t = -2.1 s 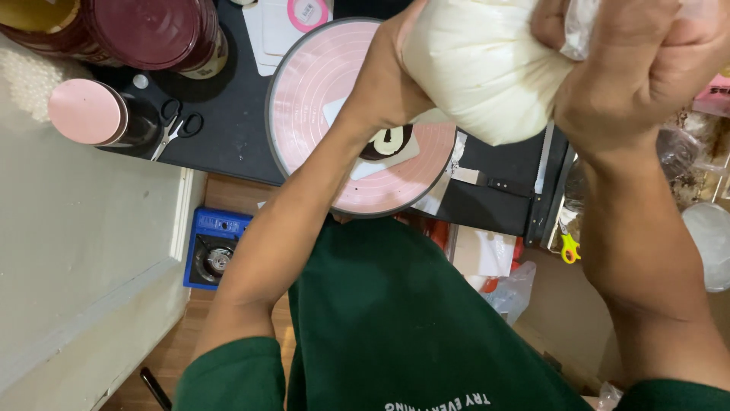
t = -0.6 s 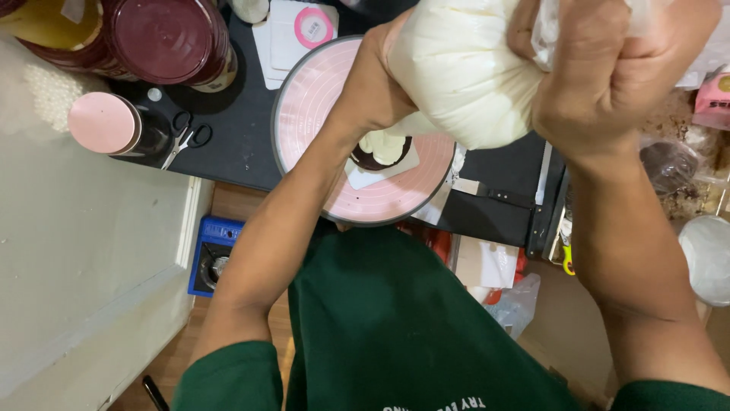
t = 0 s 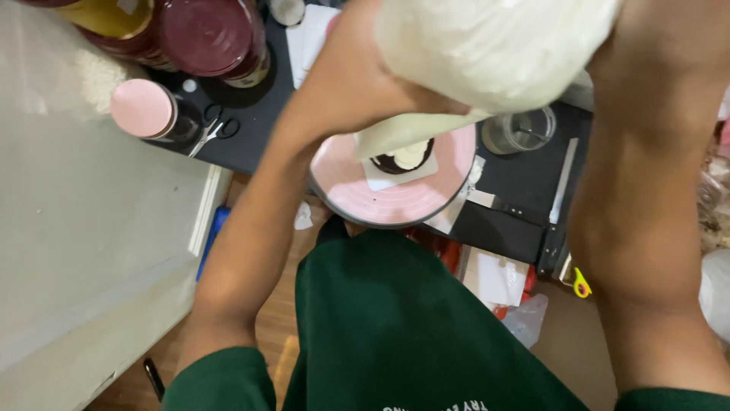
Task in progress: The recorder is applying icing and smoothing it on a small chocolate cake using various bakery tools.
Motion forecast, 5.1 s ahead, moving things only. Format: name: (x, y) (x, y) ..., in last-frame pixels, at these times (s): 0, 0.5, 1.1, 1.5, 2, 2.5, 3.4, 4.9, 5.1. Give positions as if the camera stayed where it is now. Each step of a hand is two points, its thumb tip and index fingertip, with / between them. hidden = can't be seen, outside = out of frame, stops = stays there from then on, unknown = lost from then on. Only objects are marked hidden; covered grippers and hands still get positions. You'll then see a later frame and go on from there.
piping bag of white icing: (485, 55) (223, 147) (198, 132) (263, 137) stops
metal bench scraper: (455, 208) (455, 208) (455, 208) (455, 208) (470, 192) (538, 273) (365, 251) (336, 206) (343, 211)
offset spatula with black handle: (504, 207) (504, 207) (504, 207) (504, 207) (504, 207) (504, 207) (493, 224) (440, 197) (445, 195)
left hand: (451, 118)/outside (248, 175)/(220, 136) (208, 163)/(153, 132) (339, 242)/(334, 230) (416, 222)/(397, 196) (467, 253)/(464, 249) (326, 229)/(322, 211) (312, 193)/(314, 176) (320, 196)/(322, 179)
right hand: outside/(441, 22) (240, 89)/(237, 91) (233, 263)/(201, 234) (472, 228)/(463, 222) (425, 209)/(421, 213) (489, 305)/(477, 294) (508, 256)/(512, 237) (462, 229)/(466, 212) (470, 225)/(470, 208)

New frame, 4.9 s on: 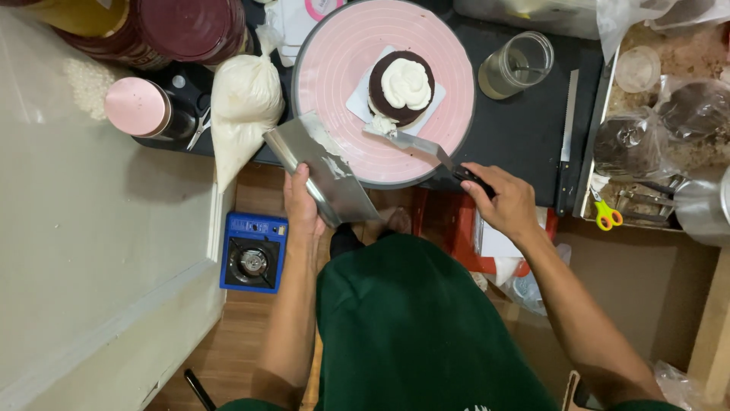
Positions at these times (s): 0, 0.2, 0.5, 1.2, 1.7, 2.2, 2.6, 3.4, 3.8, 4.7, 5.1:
metal bench scraper: (323, 169) (330, 172) (339, 174) (320, 158) (332, 166) (332, 165) (336, 163) (296, 129) (294, 127) (327, 164) (321, 153)
offset spatula with black handle: (438, 154) (443, 150) (468, 138) (476, 135) (480, 124) (469, 125) (478, 117) (474, 124) (474, 116) (457, 132) (458, 130)
left hand: (305, 167)/(305, 150) (313, 169)/(313, 152) (319, 170)/(319, 155) (301, 159)/(299, 142) (316, 164)/(311, 147) (315, 163)/(309, 145) (321, 163)/(317, 147) (279, 132)/(271, 111) (278, 131)/(270, 111) (311, 162)/(305, 146) (304, 154)/(299, 137)
right hand: (465, 184)/(468, 166) (472, 178)/(471, 161) (498, 178)/(491, 164) (511, 163)/(514, 153) (520, 151)/(518, 140) (507, 150)/(510, 142) (516, 135)/(517, 124) (512, 145)/(510, 127) (510, 135)/(507, 117) (491, 158)/(489, 146) (496, 146)/(496, 142)

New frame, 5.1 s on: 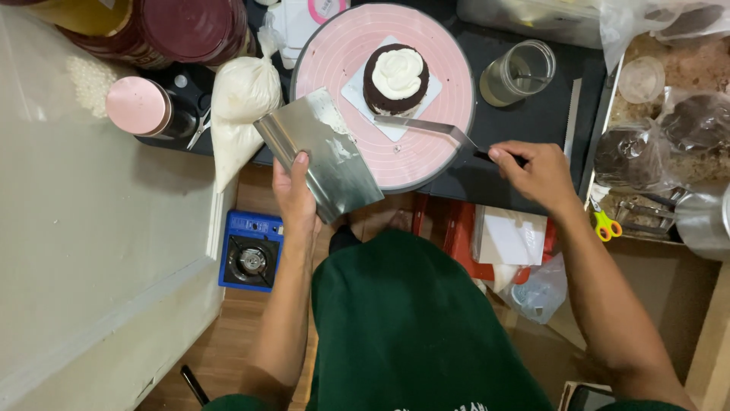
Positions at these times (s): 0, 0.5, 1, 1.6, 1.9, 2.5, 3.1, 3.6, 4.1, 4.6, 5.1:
offset spatula with black handle: (459, 135) (491, 143) (491, 153) (472, 148) (470, 144) (490, 136) (488, 113) (467, 124) (471, 119) (453, 121) (465, 133)
left hand: (304, 156)/(299, 139) (301, 160)/(296, 144) (304, 158)/(303, 143) (301, 160)/(300, 146) (306, 169)/(303, 153) (299, 162)/(293, 144) (294, 158)/(289, 140) (297, 164)/(290, 145) (294, 162)/(288, 144) (294, 161)/(290, 145) (300, 168)/(295, 149)
right hand: (495, 153)/(495, 149) (530, 165)/(531, 151) (522, 173)/(529, 153) (505, 176)/(506, 160) (507, 172)/(504, 160) (530, 164)/(530, 150) (521, 144)/(524, 134) (501, 149)/(511, 137) (514, 138)/(528, 120) (487, 141)/(497, 119) (488, 176)/(486, 158)

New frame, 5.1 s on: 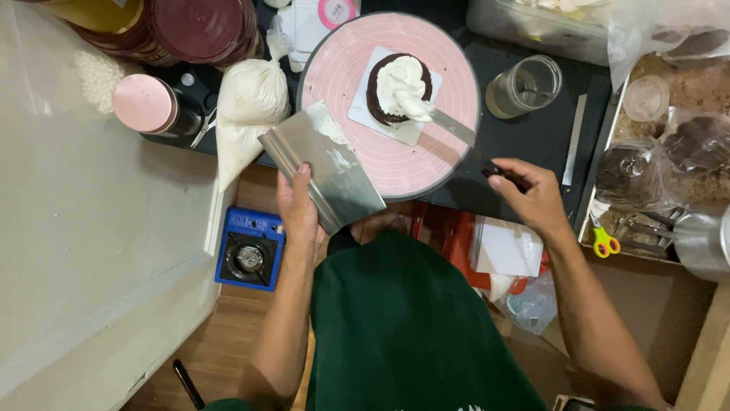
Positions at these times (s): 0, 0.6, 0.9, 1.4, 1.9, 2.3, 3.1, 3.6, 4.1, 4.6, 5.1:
offset spatula with black handle: (470, 139) (446, 155) (463, 145) (474, 154) (477, 129) (468, 140) (475, 129) (470, 132) (458, 137) (519, 114) (466, 100)
right hand: (491, 183)/(490, 165) (476, 182)/(469, 175) (496, 169)/(494, 162) (508, 182)/(502, 166) (506, 160)/(501, 146) (507, 161)/(503, 152) (507, 152)/(506, 136) (504, 157)/(501, 143) (494, 155)/(494, 147) (549, 147)/(553, 137) (504, 120)/(519, 103)

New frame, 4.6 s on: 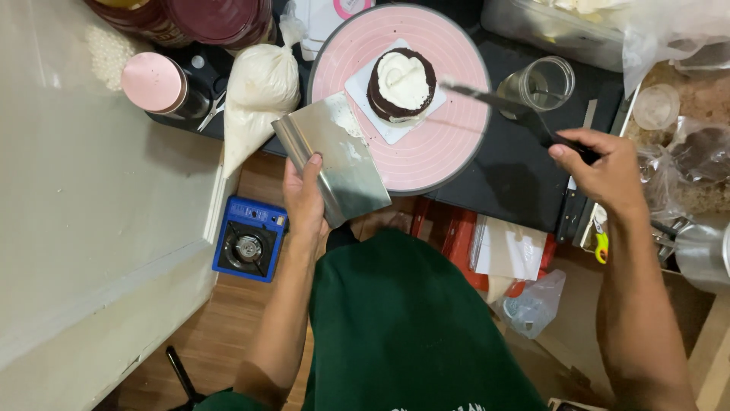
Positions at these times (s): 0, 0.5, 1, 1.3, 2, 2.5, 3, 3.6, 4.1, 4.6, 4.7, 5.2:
offset spatula with black handle: (525, 114) (473, 98) (451, 106) (444, 131) (448, 158) (468, 141) (459, 142) (451, 145) (485, 140) (470, 139) (475, 143) (463, 140)
right hand: (553, 148)/(557, 138) (510, 119)/(526, 103) (494, 128)/(506, 108) (476, 155)/(484, 136) (480, 187)/(479, 174) (496, 176)/(495, 162) (485, 174)/(489, 157) (483, 174)/(483, 163) (519, 170)/(523, 158) (499, 174)/(500, 158) (504, 175)/(503, 161) (497, 166)/(501, 155)

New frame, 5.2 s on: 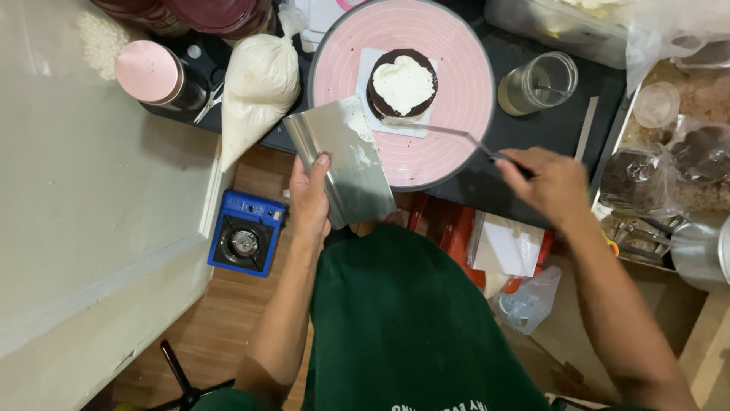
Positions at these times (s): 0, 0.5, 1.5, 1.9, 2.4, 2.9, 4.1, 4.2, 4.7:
metal bench scraper: (341, 161) (351, 172) (332, 150) (323, 150) (330, 145) (329, 146) (334, 150) (334, 150) (338, 161)
offset spatula with black handle: (470, 137) (499, 135) (448, 142) (476, 153) (464, 160) (480, 147) (478, 147) (471, 140) (478, 151)
left hand: (323, 157)/(323, 142) (333, 164)/(334, 148) (312, 150)/(312, 132) (303, 153)/(301, 135) (311, 148)/(306, 127) (308, 150)/(303, 129) (315, 153)/(311, 134) (314, 153)/(310, 133) (321, 162)/(319, 144)
right hand: (503, 165)/(508, 153) (535, 159)/(549, 145) (487, 161)/(492, 142) (498, 196)/(494, 173) (492, 189)/(484, 177) (507, 176)/(503, 163) (507, 170)/(507, 156) (497, 166)/(498, 151) (507, 177)/(505, 161)

